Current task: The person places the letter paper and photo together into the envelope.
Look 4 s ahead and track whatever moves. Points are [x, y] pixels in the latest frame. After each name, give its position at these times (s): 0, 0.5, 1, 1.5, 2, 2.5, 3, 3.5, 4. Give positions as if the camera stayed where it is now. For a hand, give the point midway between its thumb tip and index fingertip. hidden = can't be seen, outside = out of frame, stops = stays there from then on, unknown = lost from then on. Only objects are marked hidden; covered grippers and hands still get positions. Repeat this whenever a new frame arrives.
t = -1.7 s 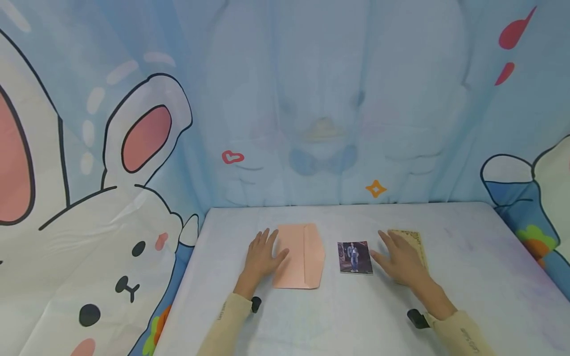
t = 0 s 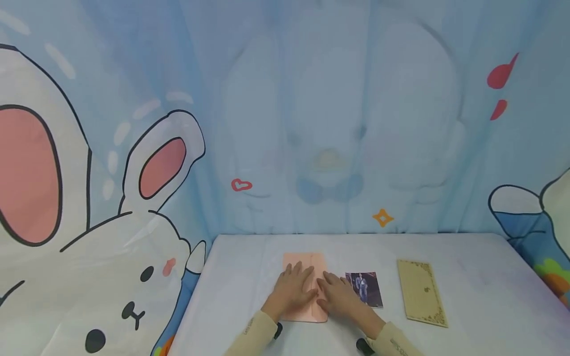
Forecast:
left hand: [329, 274] [328, 276] [326, 285] stops

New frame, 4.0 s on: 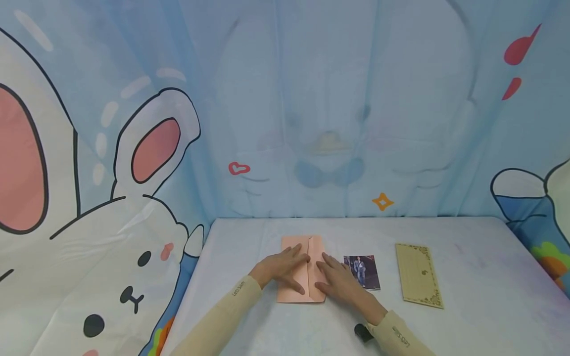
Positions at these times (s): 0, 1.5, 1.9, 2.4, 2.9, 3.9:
right hand: [332, 270] [350, 264] [361, 263] [372, 262] [378, 260] [390, 258]

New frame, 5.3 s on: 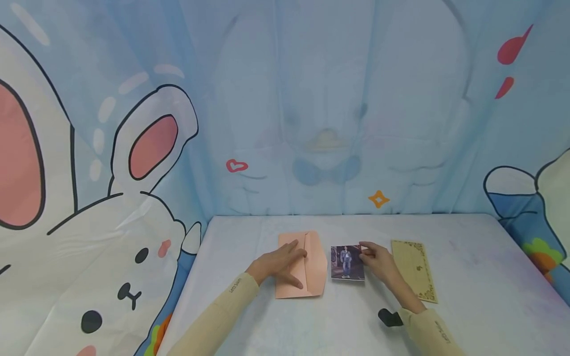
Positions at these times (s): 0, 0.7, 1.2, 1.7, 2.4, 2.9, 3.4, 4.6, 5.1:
small dark photo of a person: [347, 262] [341, 264] [337, 264] [331, 264] [323, 264] [320, 266] [316, 266] [309, 267] [309, 268]
right hand: [374, 248] [367, 249] [363, 249] [357, 249] [349, 249] [347, 250] [342, 250] [332, 252] [329, 252]

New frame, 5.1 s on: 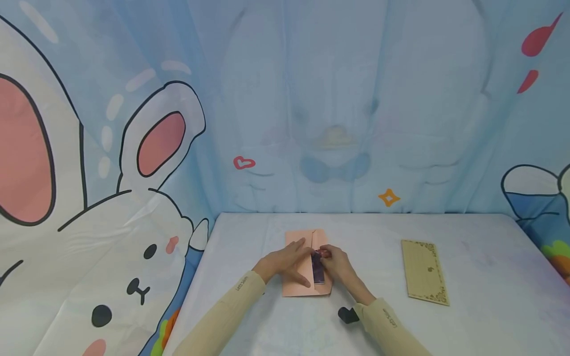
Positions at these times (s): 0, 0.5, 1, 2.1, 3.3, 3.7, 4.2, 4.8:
right hand: [336, 251] [333, 251] [327, 251] [333, 252] [365, 255] [385, 255] [409, 256] [429, 254]

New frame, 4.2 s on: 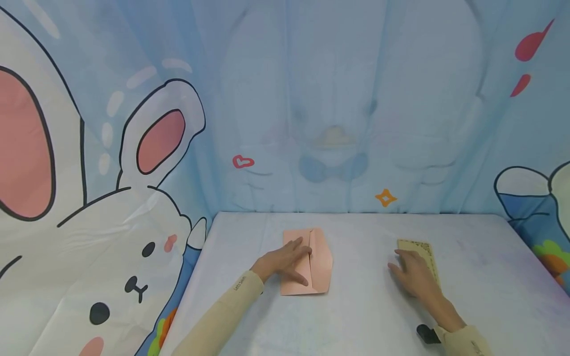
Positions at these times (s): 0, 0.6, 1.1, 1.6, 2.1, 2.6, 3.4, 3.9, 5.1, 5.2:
tan letter paper with ornate border: [420, 271] [420, 271] [420, 271] [420, 270] [419, 272] [417, 274] [406, 272] [398, 271] [389, 270] [388, 270]
right hand: [406, 255] [425, 253] [430, 251] [435, 251] [446, 251] [445, 253] [437, 254] [429, 253] [419, 252] [418, 253]

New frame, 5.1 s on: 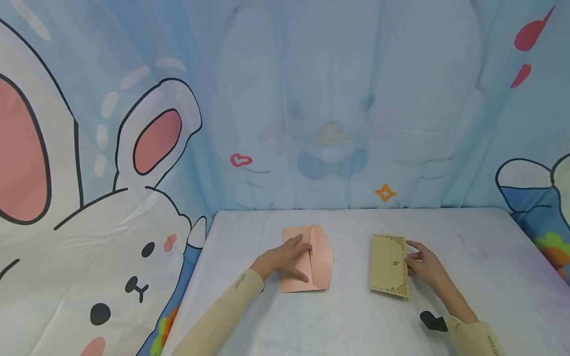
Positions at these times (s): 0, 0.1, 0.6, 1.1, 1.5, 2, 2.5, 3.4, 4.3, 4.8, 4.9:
tan letter paper with ornate border: [389, 266] [388, 266] [386, 267] [383, 268] [381, 268] [375, 268] [370, 267] [357, 264] [345, 261] [340, 260] [339, 261]
right hand: [419, 248] [418, 248] [416, 249] [413, 250] [410, 249] [404, 249] [398, 247] [385, 244] [372, 241] [367, 240] [365, 240]

